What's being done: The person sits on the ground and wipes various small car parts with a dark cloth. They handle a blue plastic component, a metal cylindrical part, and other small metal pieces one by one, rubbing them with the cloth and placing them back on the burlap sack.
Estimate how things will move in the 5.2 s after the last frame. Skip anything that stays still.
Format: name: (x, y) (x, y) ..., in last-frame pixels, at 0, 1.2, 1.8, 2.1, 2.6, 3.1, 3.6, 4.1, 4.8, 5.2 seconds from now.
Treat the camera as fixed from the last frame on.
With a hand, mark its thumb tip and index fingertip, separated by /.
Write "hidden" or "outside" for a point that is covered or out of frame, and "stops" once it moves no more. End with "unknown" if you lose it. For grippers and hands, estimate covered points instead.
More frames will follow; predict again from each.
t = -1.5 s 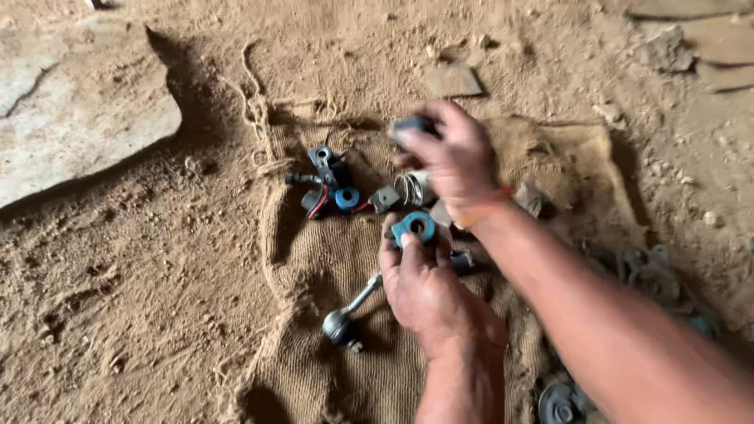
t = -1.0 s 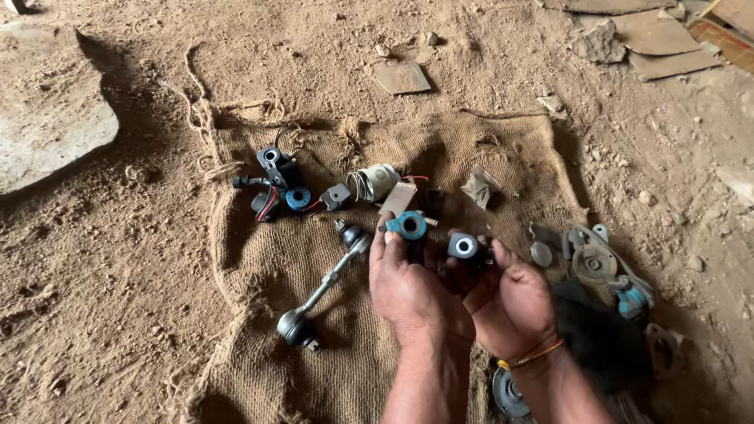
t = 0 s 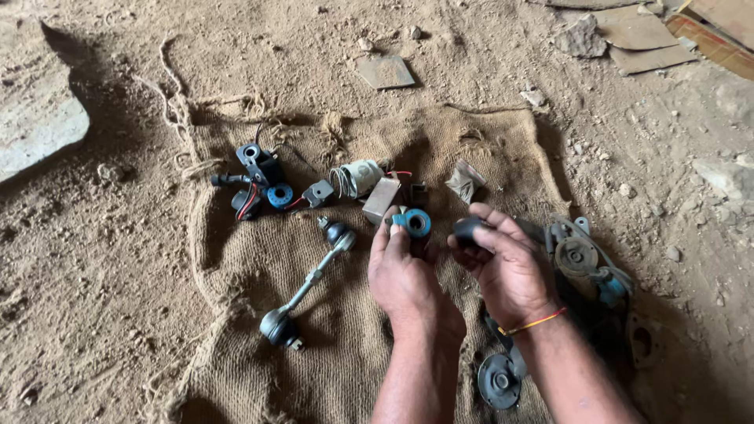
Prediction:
blue plastic coil: (412, 223) (294, 245) stops
black solenoid coil with metal face: (469, 232) hidden (297, 217) stops
black cylindrical coil: (399, 251) (399, 251) (399, 251) (398, 250) (378, 215) (348, 204) stops
brown metal box with red wire: (382, 198) (382, 198) (382, 198) (382, 198) (385, 200) (388, 202) (393, 186) (310, 166) (306, 161) (306, 161)
left hand: (395, 229)/(396, 206) (413, 243)/(418, 229) (443, 255)/(442, 249) (439, 265)/(441, 256) (422, 253)/(418, 237) (388, 242)/(406, 213) (398, 246)/(408, 225) (414, 241)/(407, 227) (398, 249)/(392, 229) (415, 245)/(414, 229)
right hand: (481, 229)/(471, 207) (313, 246)/(296, 226) (416, 201)/(411, 190) (420, 255)/(406, 233) (395, 219)/(398, 198) (386, 221)/(394, 163) (381, 206)/(400, 155) (330, 184)/(294, 138) (546, 238)/(541, 226) (463, 239)/(457, 226)

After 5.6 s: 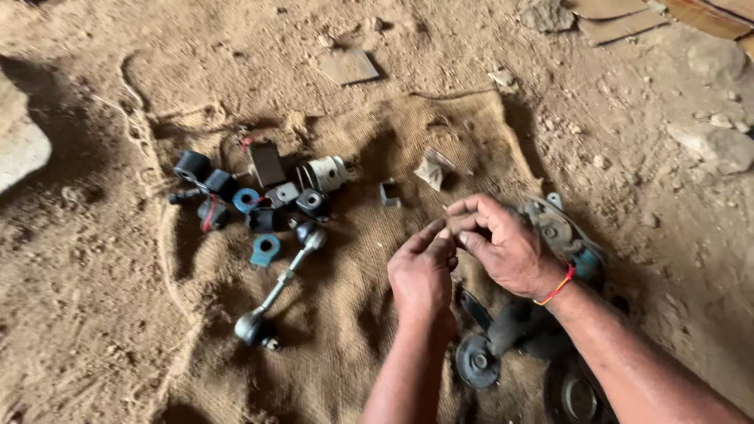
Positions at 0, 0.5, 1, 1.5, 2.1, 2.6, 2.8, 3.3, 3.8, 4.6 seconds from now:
small silver metal cylinder: (449, 234) (458, 230) (474, 233) hidden hidden hidden hidden hidden (505, 239) (517, 247)
dark cloth: (527, 326) (527, 326) (544, 296) (521, 280) (489, 288) (492, 292) (489, 288) (517, 292) (563, 289) (528, 274)
left hand: (446, 232)/(448, 222) (443, 223)/(455, 234) (460, 226)/(466, 240) (470, 240)/(475, 250) (477, 235)/(472, 255) (478, 235)/(473, 252) (479, 238)/(477, 259) (502, 250)/(497, 249) (496, 243)/(497, 220) (513, 254)/(502, 239)
right hand: (461, 235)/(452, 213) (574, 295)/(583, 285) (580, 280)/(585, 274) (530, 243)/(542, 230) (495, 252)/(493, 246) (500, 259)/(493, 248) (500, 259)/(499, 254) (514, 252)/(503, 252) (568, 241)/(541, 247) (525, 229)/(506, 227)

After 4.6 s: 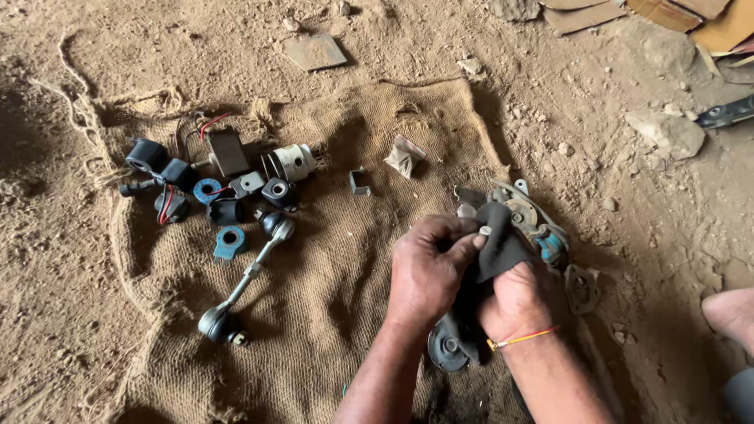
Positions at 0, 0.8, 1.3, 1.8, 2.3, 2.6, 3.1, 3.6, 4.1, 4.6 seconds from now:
small silver metal cylinder: (484, 232) hidden hidden (474, 217) (475, 219) (476, 221) hidden hidden hidden hidden
dark cloth: (492, 257) (476, 258) (479, 256) (489, 278) (474, 250) (473, 266) (471, 247) (465, 263) (475, 281) (479, 268)
left hand: (481, 240)/(472, 226) (461, 223)/(465, 223) (475, 243)/(468, 237) (463, 222)/(466, 205) (461, 224)/(464, 209) (467, 227)/(467, 207) (467, 236)/(473, 220) (460, 245)/(459, 241) (480, 253)/(483, 256) (469, 242)/(460, 244)
right hand: (493, 215)/(476, 214) (492, 230)/(481, 218) (492, 241)/(479, 226) (526, 237)/(505, 222) (492, 228)/(491, 209) (491, 226)/(479, 218) (495, 234)/(490, 216) (487, 257)/(486, 253) (489, 269)/(481, 264) (490, 269)/(486, 259)

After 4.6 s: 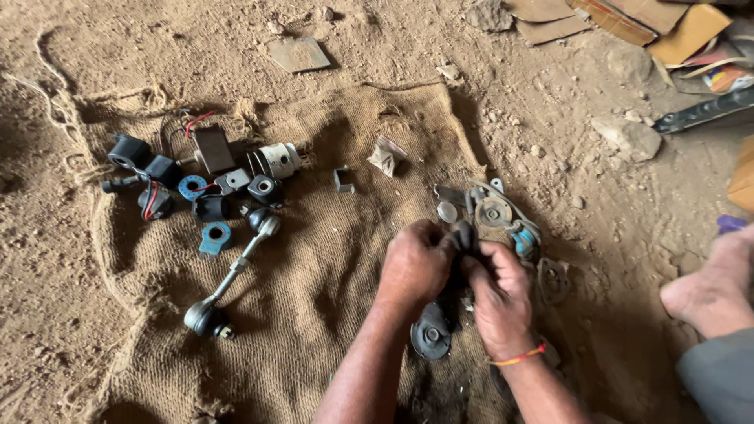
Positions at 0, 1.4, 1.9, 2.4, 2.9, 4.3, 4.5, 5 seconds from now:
small silver metal cylinder: hidden hidden hidden (452, 215) (460, 216) (423, 221) hidden hidden
dark cloth: (458, 261) (429, 269) (441, 267) (428, 286) hidden (433, 300) (462, 260) (445, 241)
left hand: (449, 237)/(441, 239) (421, 242)/(413, 249) (440, 235)/(426, 243) (442, 218)/(443, 193) (449, 224)/(434, 182) (409, 225)/(421, 226) (421, 229)/(425, 233) (424, 217)/(426, 224)
right hand: (469, 263)/(465, 253) (450, 260)/(452, 252) (456, 241)/(445, 244) (441, 275)/(433, 267) (395, 311)/(406, 272) (468, 275)/(444, 275) (478, 254)/(468, 249) (443, 235)/(448, 234)

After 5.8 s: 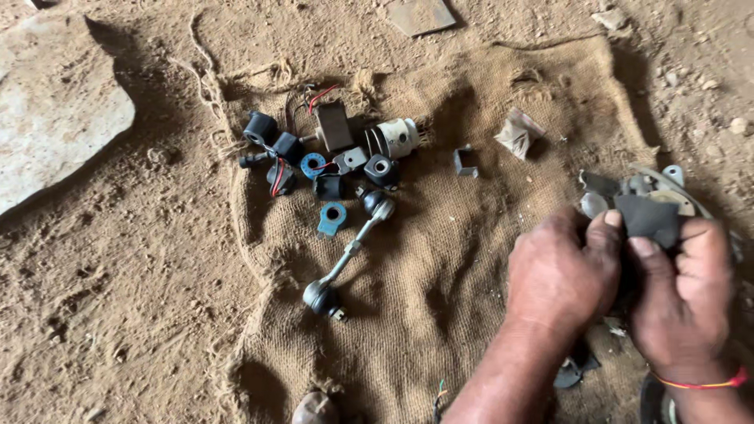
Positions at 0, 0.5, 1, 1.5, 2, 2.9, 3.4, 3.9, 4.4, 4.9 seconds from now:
small silver metal cylinder: hidden hidden hidden (615, 209) (622, 220) hidden hidden (623, 221) (582, 215) (609, 234)
dark cloth: (640, 236) (638, 246) (631, 286) (614, 280) (640, 253) (615, 257) (620, 267) (585, 307) (607, 274) (618, 255)
left hand: (614, 217)/(587, 228) (615, 221)/(588, 239) (632, 260)/(607, 245) (605, 218)/(607, 194) (611, 228)/(596, 179) (615, 224)/(588, 232) (624, 243)/(609, 237) (597, 217)/(618, 202) (562, 206)/(581, 210) (599, 215)/(609, 232)
right hand: (643, 241)/(649, 225) (639, 247)/(649, 239) (633, 240)/(618, 243) (677, 269)/(665, 243) (717, 245)/(690, 215) (640, 245)/(646, 240) (637, 247)/(643, 246) (633, 266)/(606, 249) (653, 257)/(620, 240) (642, 232)/(634, 225)

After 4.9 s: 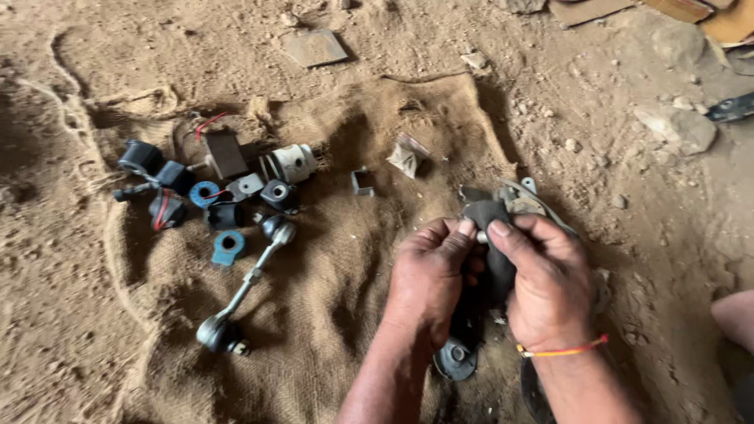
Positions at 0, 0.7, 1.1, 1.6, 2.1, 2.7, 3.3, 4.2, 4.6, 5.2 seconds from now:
small silver metal cylinder: (481, 237) (494, 233) (481, 236) (490, 227) (482, 218) (479, 216) (464, 222) (472, 239) (477, 233) hidden
dark cloth: (490, 253) hidden hidden hidden hidden hidden (459, 324) (471, 271) (499, 248) (481, 256)
left hand: (471, 222)/(481, 235) (473, 221)/(490, 214) (468, 213)/(481, 224) (475, 226)/(485, 205) (478, 221)/(484, 198) (453, 214)/(485, 204) (443, 209)/(455, 222) (461, 225)/(470, 235) (461, 220)/(470, 227) (469, 235)/(460, 243)
right hand: (505, 232)/(499, 227) (422, 314)/(419, 292) (426, 316)/(419, 297) (425, 314)/(417, 293) (426, 313)/(418, 300) (425, 315)/(419, 294) (474, 293)/(460, 286) (482, 230)/(479, 238) (508, 228)/(501, 218) (486, 237)/(486, 245)

